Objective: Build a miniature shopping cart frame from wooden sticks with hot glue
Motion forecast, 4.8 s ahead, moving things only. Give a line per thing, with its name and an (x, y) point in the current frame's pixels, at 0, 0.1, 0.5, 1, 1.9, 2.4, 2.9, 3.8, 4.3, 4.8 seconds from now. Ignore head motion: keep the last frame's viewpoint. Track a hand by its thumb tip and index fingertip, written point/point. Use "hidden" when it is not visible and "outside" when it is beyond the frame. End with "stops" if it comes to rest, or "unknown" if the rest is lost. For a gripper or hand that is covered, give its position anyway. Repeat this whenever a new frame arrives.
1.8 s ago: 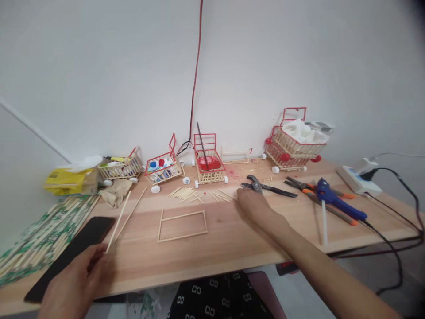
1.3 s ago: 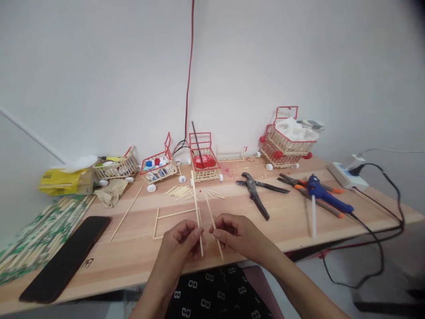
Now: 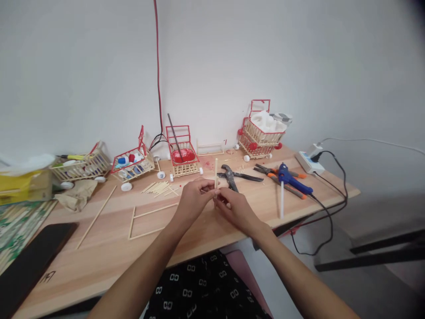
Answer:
long wooden stick: (216, 180) (217, 180) (212, 189) (213, 199) (213, 191) (217, 190) (225, 184) (218, 202) (208, 217) (202, 215)
shorter wooden stick: (216, 190) (217, 189) (214, 202) (217, 214) (234, 204) (224, 208) (224, 191) (218, 212) (208, 228) (201, 230)
left hand: (219, 192)/(220, 188) (220, 189)/(220, 194) (222, 188)/(215, 195) (221, 191)/(220, 195) (209, 193)/(221, 183) (209, 190)/(219, 176) (221, 194)/(227, 196) (219, 194)/(224, 196) (215, 201)/(216, 207) (206, 201)/(208, 203)
right hand: (218, 199)/(219, 205) (217, 198)/(218, 204) (212, 205)/(213, 209) (212, 214)/(211, 215) (235, 206)/(230, 216) (220, 208)/(222, 214) (221, 202)/(221, 207) (214, 227)/(220, 231) (205, 241)/(210, 246) (196, 240)/(203, 244)

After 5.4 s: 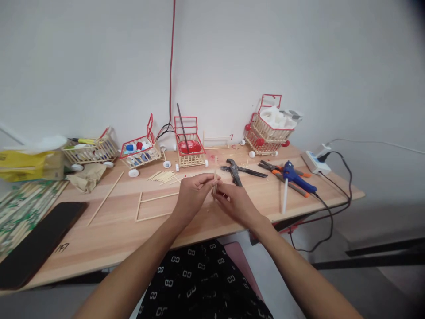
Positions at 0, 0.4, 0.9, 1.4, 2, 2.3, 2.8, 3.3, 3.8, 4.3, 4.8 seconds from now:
long wooden stick: (215, 180) (209, 191) (203, 196) (185, 207) (190, 207) (200, 213) (200, 213) (202, 216) (202, 217) (200, 216) (197, 203)
shorter wooden stick: (215, 188) (209, 203) (203, 209) (184, 218) (187, 219) (197, 222) (196, 223) (197, 225) (198, 226) (197, 225) (194, 210)
black metal cutting pliers: (238, 171) (238, 171) (238, 171) (237, 174) (235, 188) (228, 198) (227, 198) (229, 201) (231, 203) (228, 202) (223, 191)
left hand: (216, 181)/(221, 180) (216, 182)/(217, 183) (210, 185)/(210, 188) (193, 193)/(194, 196) (200, 196)/(202, 200) (211, 200)/(213, 204) (213, 201)/(214, 204) (215, 203)/(216, 206) (217, 205)/(217, 207) (214, 204)/(215, 206) (210, 193)/(210, 194)
right hand: (216, 193)/(218, 200) (206, 213)/(211, 218) (214, 206)/(213, 208) (235, 184)/(242, 172) (239, 194)/(234, 198) (236, 211)/(229, 211) (233, 212)/(236, 216) (236, 213)/(241, 220) (238, 215)/(241, 223) (234, 214)/(242, 219) (224, 200)/(236, 212)

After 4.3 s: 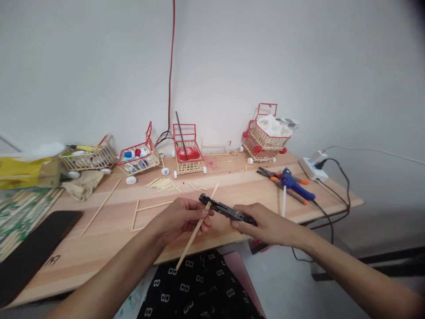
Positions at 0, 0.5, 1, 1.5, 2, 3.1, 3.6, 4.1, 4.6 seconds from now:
long wooden stick: (198, 226) (195, 212) (190, 207) (188, 207) (186, 205) (190, 209) (185, 205) (187, 209) (189, 208)
shorter wooden stick: (194, 236) (191, 219) (187, 215) (184, 213) (183, 212) (187, 217) (182, 212) (184, 215) (186, 215)
black metal cutting pliers: (226, 211) (220, 199) (213, 193) (210, 193) (207, 191) (211, 192) (207, 188) (208, 193) (210, 192)
left hand: (211, 213)/(213, 215) (208, 201)/(208, 203) (202, 198)/(202, 199) (198, 198)/(199, 199) (198, 195)/(198, 197) (201, 199)/(201, 201) (195, 195)/(197, 196) (196, 199)/(199, 201) (198, 199)/(200, 200)
right hand: (232, 224)/(240, 229) (222, 209)/(234, 220) (213, 201)/(232, 215) (210, 203)/(228, 211) (208, 201)/(226, 209) (212, 203)/(231, 210) (207, 197)/(224, 205) (209, 201)/(228, 209) (211, 200)/(230, 209)

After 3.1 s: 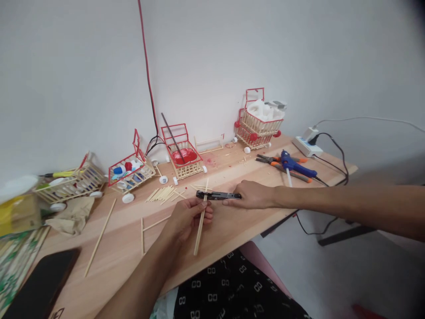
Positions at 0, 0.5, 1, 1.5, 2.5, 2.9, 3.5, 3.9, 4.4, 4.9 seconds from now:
long wooden stick: (202, 217) (196, 213) (198, 217) (200, 216) (193, 216) (194, 221) (155, 202) (88, 211) (88, 229) (166, 200)
shorter wooden stick: (201, 226) (194, 222) (196, 225) (199, 224) (192, 220) (195, 222) (156, 204) (90, 212) (90, 230) (168, 202)
black metal cutting pliers: (221, 195) (216, 192) (218, 196) (221, 195) (214, 191) (217, 192) (237, 169) (235, 177) (235, 174) (235, 174)
left hand: (211, 203)/(211, 206) (203, 201)/(206, 201) (205, 204)/(208, 206) (207, 204)/(210, 205) (201, 200)/(204, 200) (202, 200)/(206, 202) (158, 188)/(157, 184) (94, 216)/(91, 219) (102, 217)/(95, 228) (167, 190)/(165, 193)
right hand: (223, 205)/(242, 206) (217, 200)/(234, 203) (220, 203)/(239, 206) (221, 202)/(241, 205) (216, 199)/(230, 199) (218, 199)/(232, 198) (231, 174)/(248, 171) (227, 180)/(237, 163) (216, 174)/(214, 164) (198, 181)/(195, 186)

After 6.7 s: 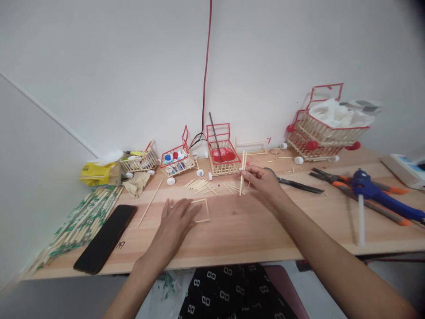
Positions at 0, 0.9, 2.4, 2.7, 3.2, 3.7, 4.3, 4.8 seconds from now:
rectangular wooden stick frame: (187, 212) (173, 206) stops
left hand: (191, 219)/(201, 206) (177, 207)/(181, 201) (183, 211)/(190, 212) (182, 212)/(188, 214) (184, 212)/(190, 210) (184, 207)/(188, 210) (183, 205)/(187, 209) (186, 198)/(189, 201)

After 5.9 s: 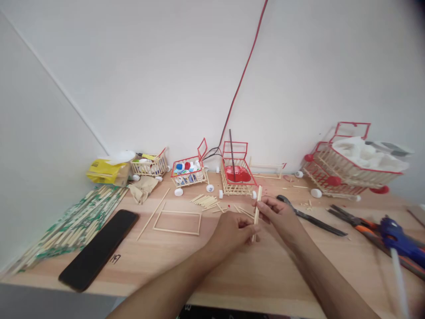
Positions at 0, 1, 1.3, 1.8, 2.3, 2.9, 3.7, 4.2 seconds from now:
long wooden stick: (256, 214) (256, 224) (257, 223) (248, 248) (274, 247) (283, 214) outside (389, 275)
shorter wooden stick: (258, 214) (257, 223) (258, 222) (250, 249) (276, 247) (285, 214) outside (393, 277)
small wooden stick piece: hidden hidden hidden (223, 200) (219, 191) (224, 202) (230, 216) (230, 216)
left hand: (260, 229)/(260, 237) (206, 206)/(210, 205) (204, 206)/(211, 207) (230, 200)/(228, 203) (225, 192)/(222, 192) (230, 220)/(233, 220) (151, 211)/(150, 219) unknown
right hand: (255, 204)/(253, 210) (250, 212)/(251, 220) (249, 211)/(250, 218) (241, 241)/(242, 248) (271, 237)/(266, 245) (280, 198)/(277, 205) outside (380, 257)/(376, 268)

